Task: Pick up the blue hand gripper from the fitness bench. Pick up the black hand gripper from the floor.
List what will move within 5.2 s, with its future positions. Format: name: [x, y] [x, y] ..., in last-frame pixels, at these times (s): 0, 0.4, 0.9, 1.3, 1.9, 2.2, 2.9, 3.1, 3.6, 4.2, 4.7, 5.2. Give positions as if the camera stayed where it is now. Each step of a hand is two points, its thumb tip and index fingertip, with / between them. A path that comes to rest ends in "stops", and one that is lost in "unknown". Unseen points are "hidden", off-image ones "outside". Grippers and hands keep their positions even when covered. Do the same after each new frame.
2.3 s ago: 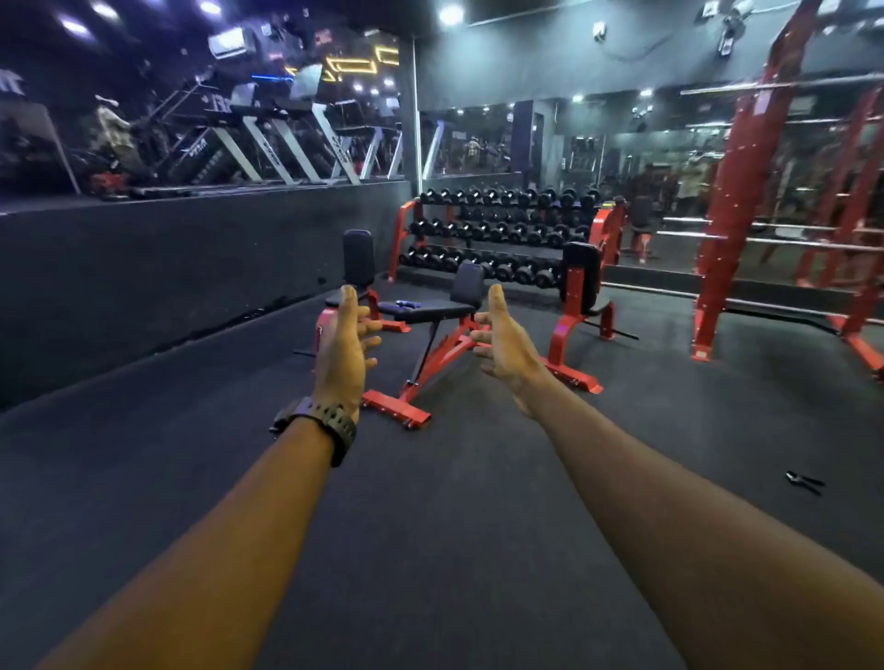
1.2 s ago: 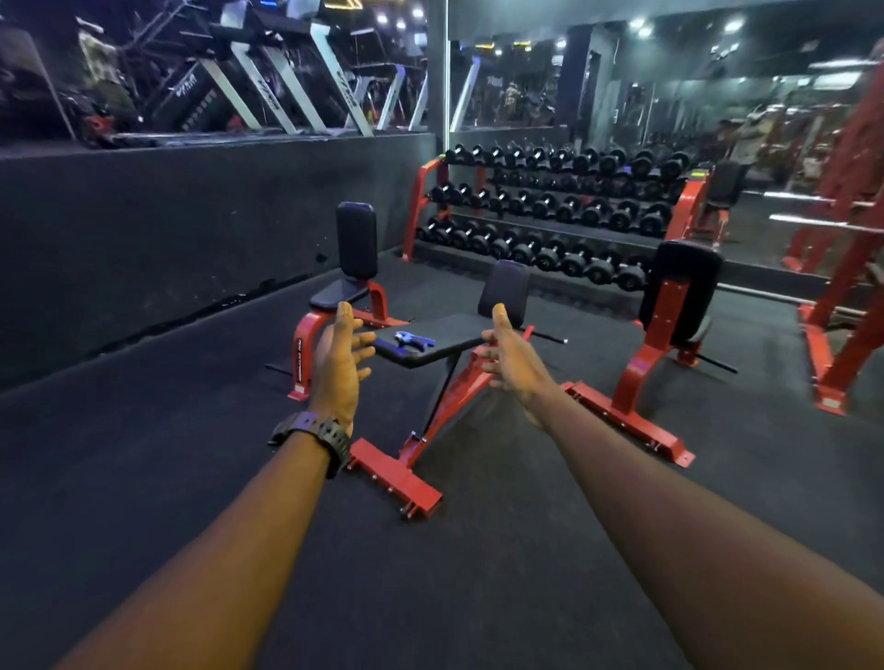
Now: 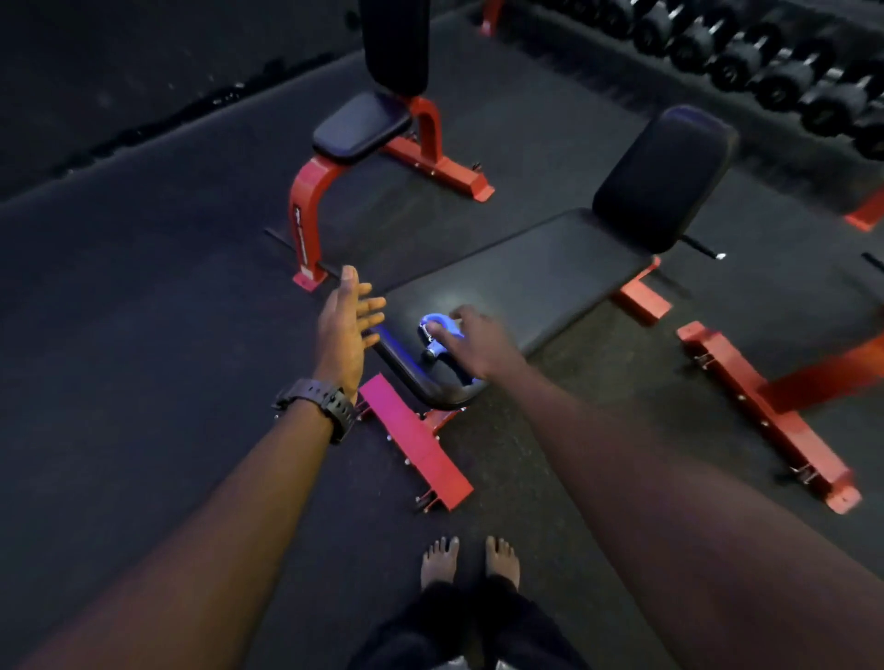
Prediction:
blue hand gripper: [441, 337] [440, 340] [722, 138] hidden hidden hidden hidden hidden hidden hidden hidden outside
left hand: [349, 267]/[377, 288] [410, 268]/[425, 287] outside/[724, 51] unknown
right hand: [435, 328]/[451, 325] [451, 351]/[447, 326] [754, 80]/[728, 111] unknown

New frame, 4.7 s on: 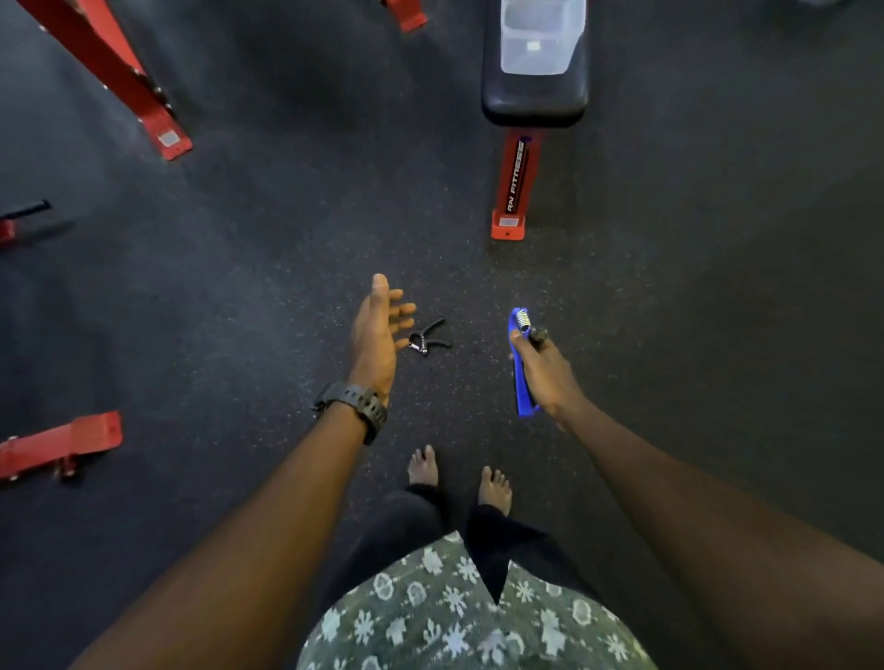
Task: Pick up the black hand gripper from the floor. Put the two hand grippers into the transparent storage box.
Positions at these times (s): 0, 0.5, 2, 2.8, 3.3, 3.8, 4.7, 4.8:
blue hand gripper: [524, 358] [483, 313] [533, 34] outside outside outside [536, 0] outside
black hand gripper: [427, 338] [427, 338] outside outside outside outside outside outside
left hand: [376, 277]/[407, 294] [390, 308]/[415, 318] outside/[467, 20] outside outside outside outside outside
right hand: [514, 329]/[508, 348] [470, 300]/[473, 309] [526, 18]/[523, 13] outside outside outside outside outside

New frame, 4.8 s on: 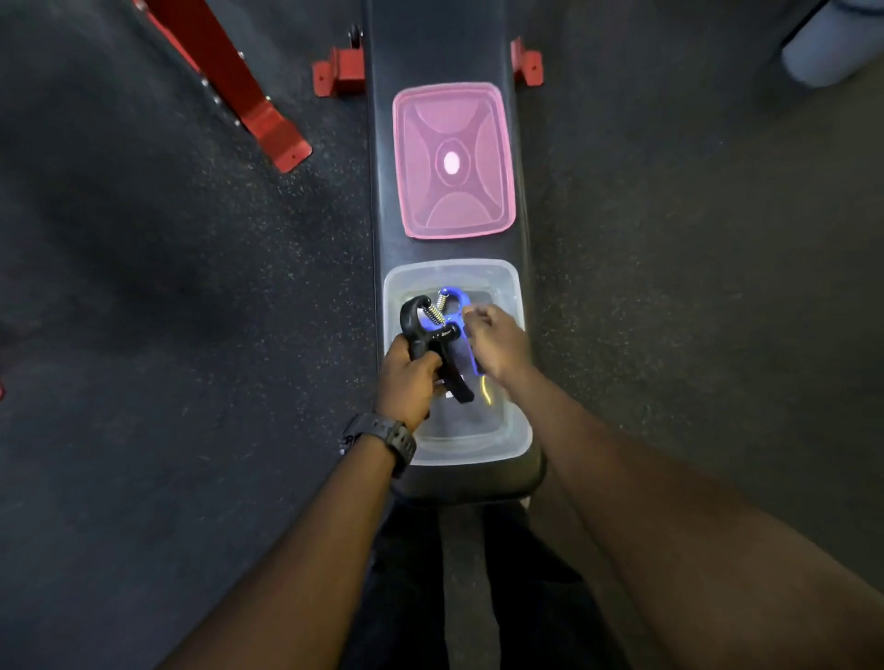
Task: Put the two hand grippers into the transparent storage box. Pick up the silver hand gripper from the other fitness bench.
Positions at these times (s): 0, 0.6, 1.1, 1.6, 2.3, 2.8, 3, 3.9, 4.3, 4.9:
black hand gripper: [434, 343] [457, 337] [468, 364] [468, 364] hidden hidden hidden hidden hidden hidden
left hand: [435, 361]/[440, 343] [441, 345]/[442, 330] outside/[574, 97] unknown
right hand: [460, 311]/[459, 325] [483, 346]/[478, 333] [675, 38]/[592, 119] unknown

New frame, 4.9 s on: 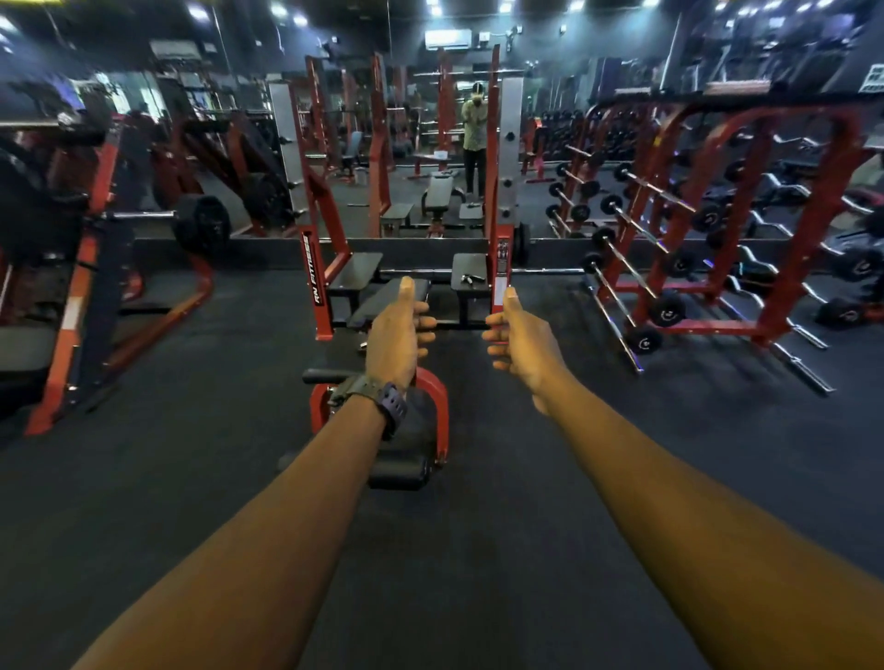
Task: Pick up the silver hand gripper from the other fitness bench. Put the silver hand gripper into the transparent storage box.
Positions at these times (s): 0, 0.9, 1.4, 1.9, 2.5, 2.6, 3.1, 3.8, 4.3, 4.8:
silver and black hand gripper: [378, 346] [378, 346] [378, 346] [378, 346] [374, 345] [373, 348] [368, 339] [307, 160] [381, 112] [549, 146]
left hand: [410, 275]/[438, 304] [409, 208]/[422, 225] [382, 244]/[394, 261] [365, 286]/[381, 293] [382, 325]/[369, 339] [385, 326]/[372, 342] [380, 321]/[378, 327] [318, 149]/[317, 148] [381, 100]/[377, 106] [538, 129]/[534, 136]
right hand: [508, 286]/[484, 320] [453, 210]/[447, 231] [416, 252]/[414, 271] [395, 278]/[398, 293] [385, 305]/[389, 318] [386, 306]/[390, 320] [383, 294]/[386, 309] [311, 141]/[312, 159] [347, 83]/[350, 109] [459, 112]/[473, 148]

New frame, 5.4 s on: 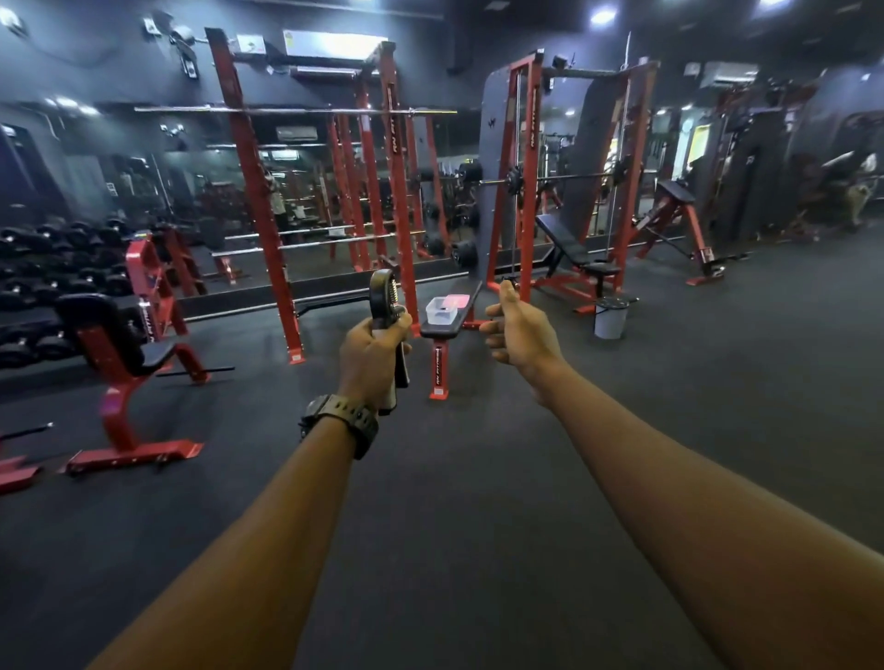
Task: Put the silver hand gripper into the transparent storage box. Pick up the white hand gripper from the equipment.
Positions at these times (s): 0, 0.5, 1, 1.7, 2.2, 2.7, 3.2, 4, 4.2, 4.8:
silver and black hand gripper: [388, 330] [378, 266] [372, 253] [391, 248] [401, 249] [419, 253] [434, 280] [438, 293] [438, 293] hidden
left hand: [404, 314]/[409, 320] [389, 256]/[392, 267] [379, 245]/[380, 248] [397, 244]/[398, 246] [406, 244]/[406, 247] [422, 249]/[423, 253] [437, 274]/[436, 282] [436, 280]/[437, 284] [431, 265]/[432, 270] [363, 180]/[364, 186]
right hand: [502, 279]/[481, 312] [455, 237]/[443, 260] [419, 237]/[413, 254] [422, 236]/[416, 247] [427, 237]/[424, 248] [439, 244]/[435, 252] [448, 269]/[445, 276] [448, 277]/[444, 285] [447, 271]/[443, 276] [387, 181]/[383, 189]

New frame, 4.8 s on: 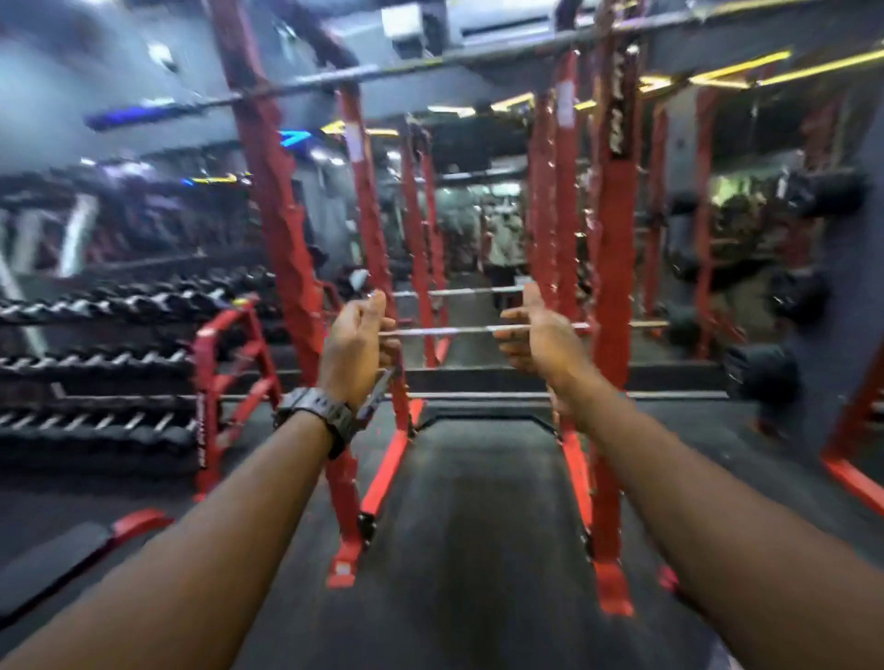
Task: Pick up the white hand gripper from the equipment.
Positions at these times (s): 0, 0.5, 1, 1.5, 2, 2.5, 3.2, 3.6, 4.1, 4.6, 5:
left hand: [364, 286]/[378, 310] outside unknown
right hand: [517, 279]/[492, 317] [75, 203]/[82, 268] outside unknown

